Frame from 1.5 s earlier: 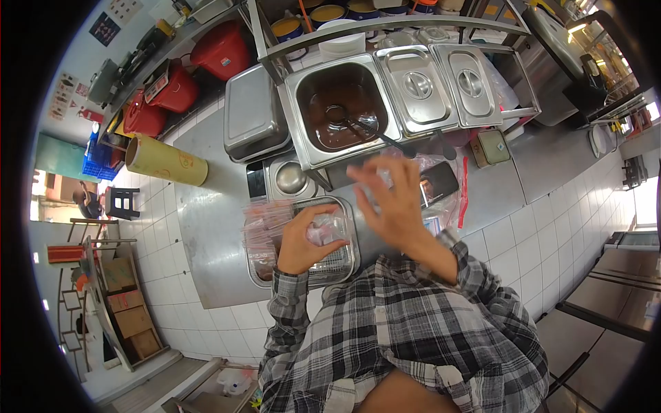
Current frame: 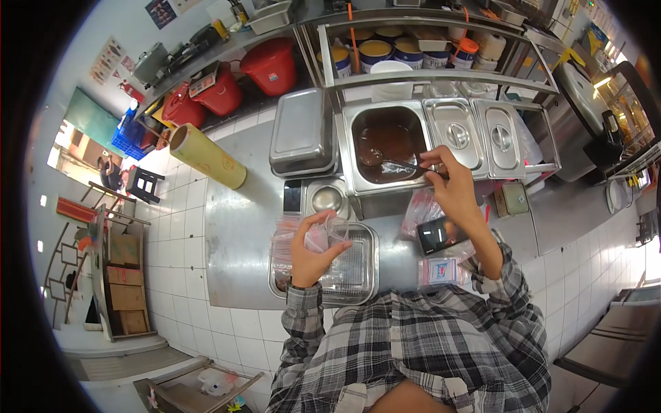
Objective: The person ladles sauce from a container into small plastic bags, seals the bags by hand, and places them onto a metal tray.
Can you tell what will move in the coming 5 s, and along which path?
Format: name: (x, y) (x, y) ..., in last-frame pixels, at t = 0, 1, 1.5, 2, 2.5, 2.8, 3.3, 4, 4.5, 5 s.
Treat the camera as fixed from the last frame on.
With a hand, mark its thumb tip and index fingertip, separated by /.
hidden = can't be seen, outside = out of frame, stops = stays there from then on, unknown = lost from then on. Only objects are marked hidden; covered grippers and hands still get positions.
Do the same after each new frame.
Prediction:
black ladle: (403, 164) (445, 93) (436, 81) (418, 100) (419, 106) (412, 165) (417, 163) hidden hidden hidden
small clear zip bag: (336, 231) (397, 119) (394, 123) (383, 133) (375, 163) (345, 224) (259, 365) (188, 352) (126, 314) (100, 242)
bunch of empty plastic bags: (317, 239) (374, 122) (367, 119) (354, 133) (351, 173) (323, 245) (247, 380) (185, 360) (128, 327) (97, 253)
left hand: (349, 244)/(329, 213) (412, 129)/(391, 106) (411, 125)/(387, 103) (400, 134)/(371, 109) (392, 167)/(353, 145) (363, 226)/(322, 208) (258, 367)/(235, 357) (184, 353)/(180, 339) (126, 318)/(129, 314) (98, 244)/(99, 244)
right hand: (433, 175)/(427, 156) (498, 121)/(499, 91) (502, 111)/(500, 90) (497, 128)/(488, 111) (485, 136)/(486, 111) (451, 170)/(450, 151) (459, 230)/(458, 221) (238, 289)/(237, 288) (123, 309)/(119, 305) (100, 238)/(99, 230)

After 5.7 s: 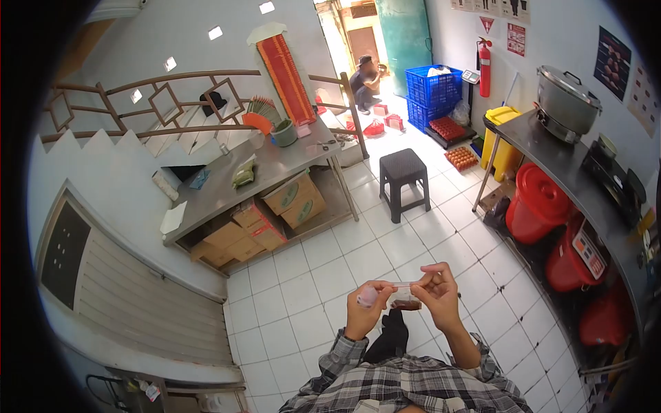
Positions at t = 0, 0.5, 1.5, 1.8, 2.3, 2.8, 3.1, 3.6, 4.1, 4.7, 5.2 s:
small clear zip bag: (405, 296) (396, 152) (344, 98) (347, 94) (353, 85) stops
bunch of empty plastic bags: (367, 296) (381, 154) (334, 102) (337, 98) (344, 88) (346, 87) (341, 89) stops
left hand: (392, 290)/(391, 287) (396, 150)/(396, 150) (341, 99)/(342, 99) (344, 96)/(345, 96) (351, 85)/(351, 86) (353, 85)/(352, 87) (346, 87)/(346, 89) (344, 89)/(344, 90) (346, 86)/(345, 88) (341, 82)/(342, 83) (346, 85)/(346, 86)
right hand: (413, 289)/(423, 270) (401, 151)/(404, 140) (348, 95)/(348, 92) (350, 91)/(351, 89) (354, 81)/(355, 79) (354, 82)/(353, 79) (347, 83)/(346, 81) (344, 84)/(343, 83) (349, 85)/(351, 82) (348, 82)/(350, 80) (354, 81)/(356, 81)

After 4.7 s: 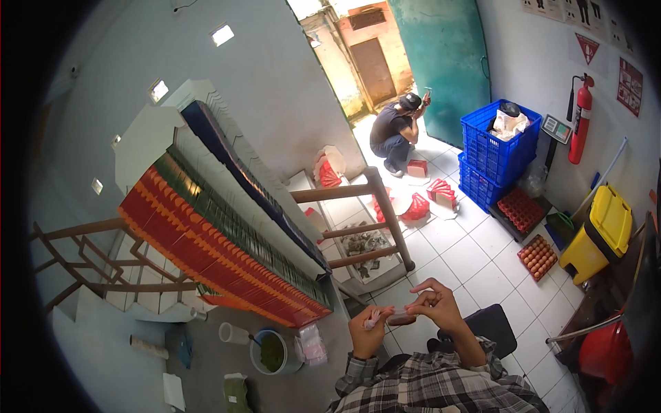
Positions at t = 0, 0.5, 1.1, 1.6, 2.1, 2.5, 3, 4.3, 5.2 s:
small clear zip bag: (401, 316) (414, 323) (400, 329) (377, 340) (340, 403) outside hidden outside hidden
bunch of empty plastic bags: (372, 319) (384, 329) (372, 330) (352, 351) outside outside hidden outside hidden
left hand: (390, 310)/(390, 308) (405, 322)/(405, 319) (385, 321)/(388, 323) (357, 340)/(363, 341) (329, 404)/(335, 402) outside outside outside unknown
right hand: (410, 310)/(414, 292) (427, 309)/(432, 297) (406, 329)/(403, 315) (394, 330)/(391, 318) (354, 363)/(348, 362) outside outside unknown

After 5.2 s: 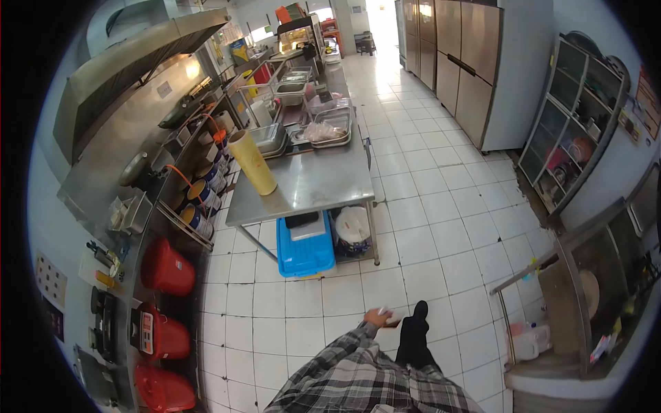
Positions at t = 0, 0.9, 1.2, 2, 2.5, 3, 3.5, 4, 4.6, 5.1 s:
small clear zip bag: (393, 321) (378, 115) (351, 100) (324, 130) (327, 132) (329, 124) (326, 129) (327, 126) hidden hidden
bunch of empty plastic bags: (383, 312) (365, 118) (349, 122) (365, 130) (366, 127) (329, 123) (326, 131) hidden hidden hidden
left hand: (393, 313)/(388, 315) (371, 112)/(370, 113) (352, 114)/(349, 118) (358, 125)/(355, 132) (360, 122)/(357, 128) (330, 122)/(323, 120) (329, 132)/(323, 129) (320, 124)/(316, 125) (318, 126)/(312, 127) (325, 128)/(317, 129)
right hand: (447, 374)/(446, 375) (380, 112)/(377, 110) (348, 98)/(345, 96) (324, 132)/(317, 126) (325, 131)/(318, 127) (328, 132)/(320, 127) (327, 133)/(320, 127) (327, 128)/(321, 127) (327, 127)/(317, 120) (320, 117)/(314, 117)

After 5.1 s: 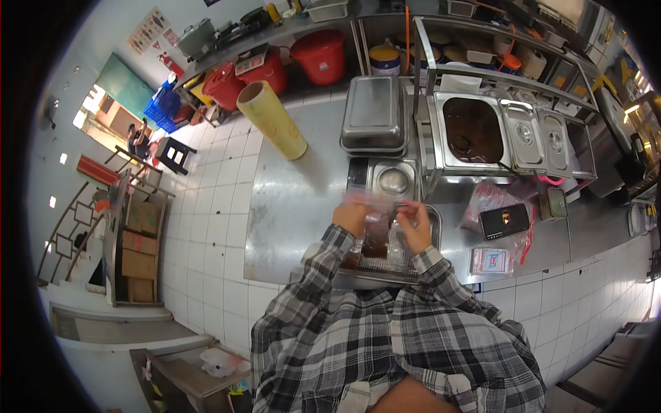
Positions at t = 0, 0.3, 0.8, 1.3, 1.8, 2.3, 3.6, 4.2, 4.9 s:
small clear zip bag: hidden hidden hidden hidden hidden hidden (463, 235) (455, 252) (444, 204)
bunch of empty plastic bags: hidden hidden hidden hidden (326, 284) (403, 305) (432, 244) (428, 243) (429, 208)
stack of sauce-filled bags: (377, 224) (375, 217) (376, 211) (371, 217) (357, 220) stops
left hand: (372, 227)/(373, 212) (372, 224)/(372, 210) (373, 223)/(373, 211) (368, 220)/(363, 203) (298, 265)/(328, 250) (393, 277)/(413, 259) (447, 233)/(446, 238) (455, 244)/(452, 243) (441, 209)/(428, 207)
right hand: (395, 216)/(402, 204) (373, 253)/(370, 247) (369, 253)/(369, 242) (388, 229)/(391, 220) (396, 267)/(425, 245) (409, 307)/(428, 266) (477, 246)/(480, 223) (460, 249)/(471, 219) (457, 209)/(448, 191)

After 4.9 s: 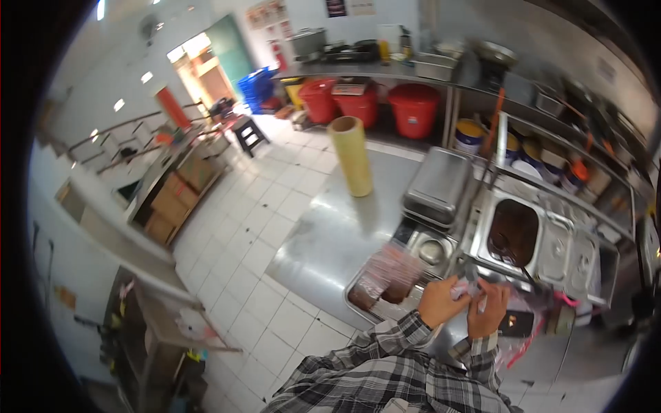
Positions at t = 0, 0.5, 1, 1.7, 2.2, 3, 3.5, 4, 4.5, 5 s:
black ladle: (517, 263) (517, 263) (517, 263) (517, 263) (527, 254) (529, 266) (568, 226) (571, 227) (574, 224) (568, 228)
small clear zip bag: (470, 289) (434, 289) (471, 313) (463, 293) (462, 270) (463, 233) (519, 225) (530, 221) stops
bunch of empty plastic bags: (458, 288) (415, 290) (458, 313) (444, 291) (445, 265) (446, 232) (505, 221) (514, 215) stops
left hand: (466, 292)/(457, 287) (433, 304)/(427, 278) (465, 331)/(483, 304) (461, 310)/(472, 278) (461, 286)/(469, 251) (467, 249)/(464, 220) (522, 239)/(517, 214) (535, 234)/(531, 208) stops
right hand: (478, 297)/(477, 280) (439, 301)/(446, 267) (473, 323)/(493, 284) (527, 281)/(533, 272) (535, 264)/(534, 255) (533, 271)/(536, 266) (579, 253)/(582, 247) (584, 256)/(588, 248) (588, 254)/(592, 247) (584, 259)/(586, 251)

